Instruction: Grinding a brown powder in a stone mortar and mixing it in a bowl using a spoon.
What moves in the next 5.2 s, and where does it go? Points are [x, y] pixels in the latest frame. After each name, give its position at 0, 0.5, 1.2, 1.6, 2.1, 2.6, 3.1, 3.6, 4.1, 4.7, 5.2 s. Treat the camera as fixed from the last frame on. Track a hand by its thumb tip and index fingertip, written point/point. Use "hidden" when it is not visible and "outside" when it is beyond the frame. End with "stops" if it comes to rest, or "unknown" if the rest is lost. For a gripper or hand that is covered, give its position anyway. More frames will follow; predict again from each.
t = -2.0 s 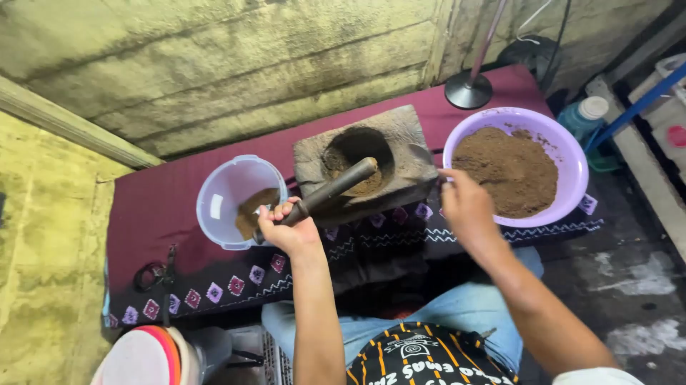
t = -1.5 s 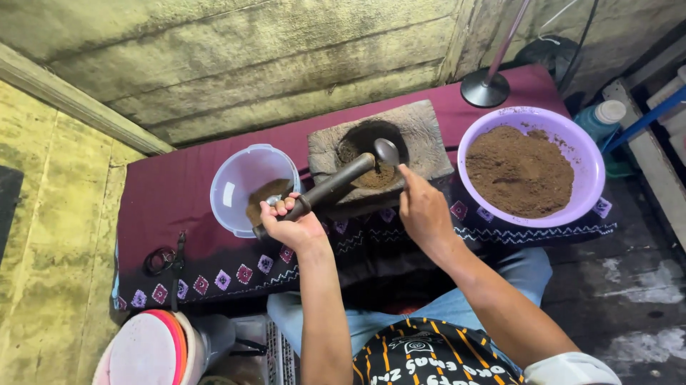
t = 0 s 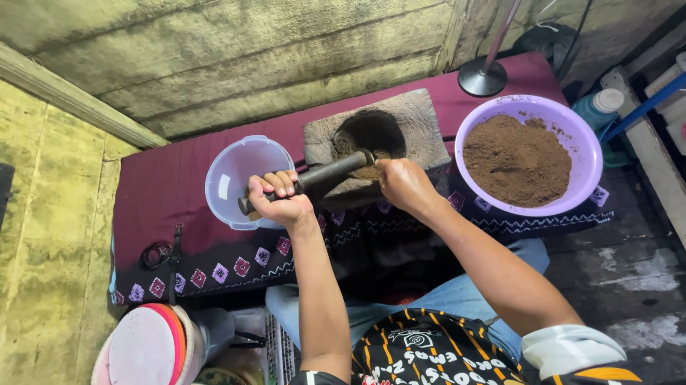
dark cylindrical pestle: [311, 180] [318, 182] [315, 182] [310, 183] [308, 178] [315, 180] [324, 181] [341, 222] [370, 231] [374, 218] hidden
metal spoon: [374, 159] [380, 156] [384, 156] [374, 159] [403, 150] [397, 151] [389, 153] [382, 154] stops
left hand: [250, 182]/[268, 194] [252, 191]/[271, 202] [252, 190]/[272, 202] [255, 187]/[272, 199] [245, 190]/[259, 201] [249, 195]/[263, 205] [267, 182]/[280, 193] [317, 231]/[307, 221] [364, 247]/[356, 230] [360, 231]/[360, 219] [344, 135]/[322, 117]
right hand: [384, 174]/[379, 172] [392, 175]/[383, 160] [394, 177]/[387, 159] [386, 172]/[379, 164] [416, 172]/[407, 153] [406, 184]/[400, 156] [390, 159]/[379, 124] [381, 225]/[375, 205] [392, 237]/[387, 224] [388, 210]/[394, 199] [405, 150]/[409, 153]

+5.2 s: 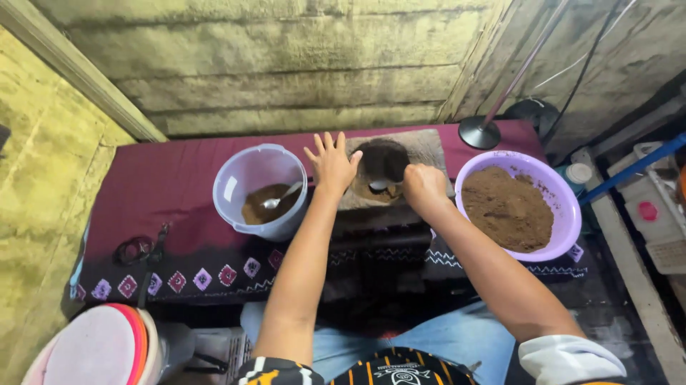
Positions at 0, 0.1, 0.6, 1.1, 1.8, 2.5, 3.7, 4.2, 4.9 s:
metal spoon: [392, 185] [392, 185] [384, 179] [386, 173] [382, 183] [387, 187] [389, 183] [378, 177] [380, 183]
right hand: [411, 180]/[414, 183] [411, 180]/[414, 183] [416, 174]/[417, 178] [409, 173]/[413, 173] [395, 178]/[393, 179] [394, 180]/[391, 182] [402, 180]/[396, 180] [398, 179]/[386, 177] [393, 185]/[389, 185]

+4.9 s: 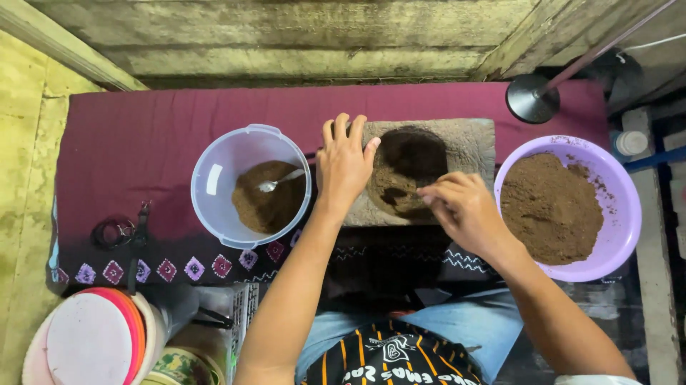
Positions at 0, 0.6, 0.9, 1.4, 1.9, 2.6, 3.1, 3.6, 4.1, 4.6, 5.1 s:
metal spoon: [412, 198] [426, 195] [428, 167] [407, 192] [429, 170] [409, 190] [400, 185] [412, 187] [415, 172] [417, 197] [426, 166]
right hand: [427, 199]/[422, 198] [440, 201]/[437, 198] [439, 181]/[437, 174] [425, 209]/[419, 204] [441, 180]/[435, 175] [420, 197]/[417, 196] [418, 198]/[409, 195] [429, 192]/[424, 191] [433, 186]/[427, 181] [430, 200]/[425, 199] [440, 179]/[433, 176]

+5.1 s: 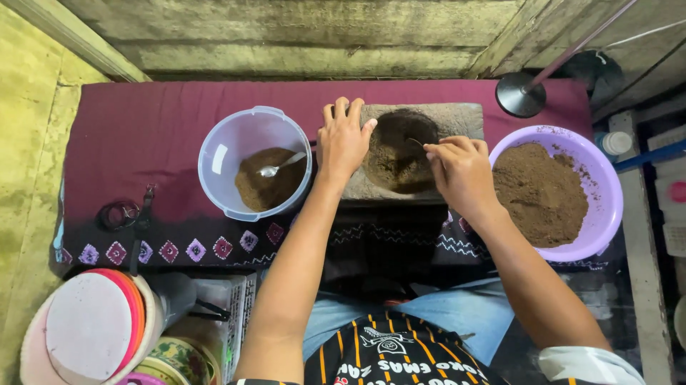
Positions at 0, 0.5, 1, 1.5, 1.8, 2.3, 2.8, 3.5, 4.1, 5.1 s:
metal spoon: [419, 144] [410, 178] [403, 164] [406, 164] [404, 156] [407, 150] [401, 150] [400, 152] [400, 162] [406, 145]
right hand: [432, 157]/[426, 154] [425, 183]/[420, 183] [422, 169]/[415, 169] [422, 171]/[415, 171] [421, 163]/[414, 164] [424, 161]/[417, 160] [414, 158]/[411, 158] [417, 156]/[415, 159] [416, 163]/[413, 168] [420, 160]/[413, 159]

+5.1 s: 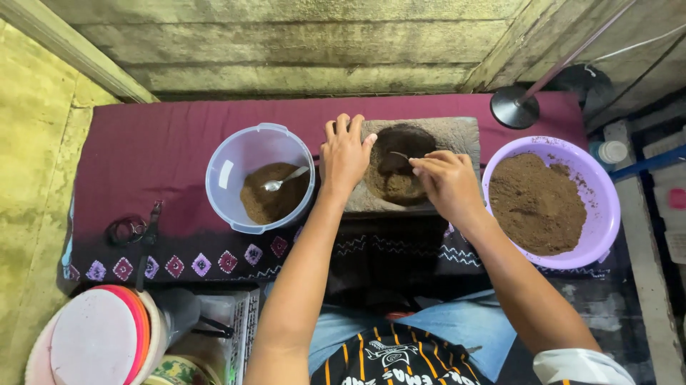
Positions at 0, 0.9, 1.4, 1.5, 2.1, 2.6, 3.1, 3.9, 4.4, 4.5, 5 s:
metal spoon: [405, 157] [419, 162] [405, 183] [408, 187] [409, 166] [409, 182] [418, 172] [483, 168] [570, 215] [576, 213] [428, 184]
left hand: [373, 138]/[361, 122] [375, 137]/[362, 123] [374, 138]/[361, 123] [375, 138]/[362, 124] [374, 138]/[361, 122] [381, 137]/[381, 124] [392, 141]/[386, 151] [440, 133]/[443, 140] [586, 177]/[554, 173] [587, 175]/[567, 150] [398, 147]/[404, 135]
right hand: [420, 171]/[413, 171] [429, 171]/[425, 170] [417, 186]/[411, 184] [423, 178]/[417, 177] [421, 171]/[415, 169] [416, 174]/[411, 175] [441, 167]/[431, 165] [515, 167]/[506, 161] [583, 226]/[580, 219] [585, 235]/[583, 223] [443, 189]/[437, 184]

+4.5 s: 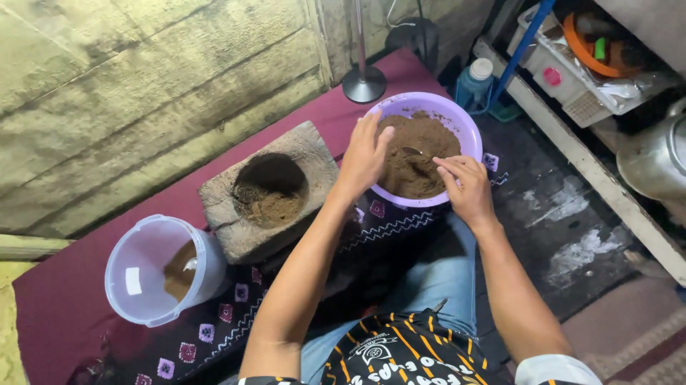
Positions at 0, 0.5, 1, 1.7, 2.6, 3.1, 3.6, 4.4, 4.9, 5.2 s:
metal spoon: [424, 155] [288, 202] [288, 191] [275, 198] [402, 139] [432, 153] [270, 205] [281, 192] [281, 208] [278, 209]
left hand: [394, 129]/[380, 113] [244, 186]/[247, 173] [250, 173]/[264, 180] [238, 202]/[241, 182] [333, 123]/[359, 130] [381, 141]/[385, 128] [230, 192]/[231, 175] [231, 195]/[233, 181] [222, 199]/[223, 185] [220, 201]/[223, 187]
right hand: [441, 169]/[435, 160] [302, 198]/[295, 197] [293, 186]/[291, 187] [290, 183]/[283, 187] [429, 130]/[419, 128] [452, 168]/[446, 159] [281, 200]/[276, 200] [292, 189]/[289, 190] [282, 198]/[283, 199] [282, 199]/[279, 202]

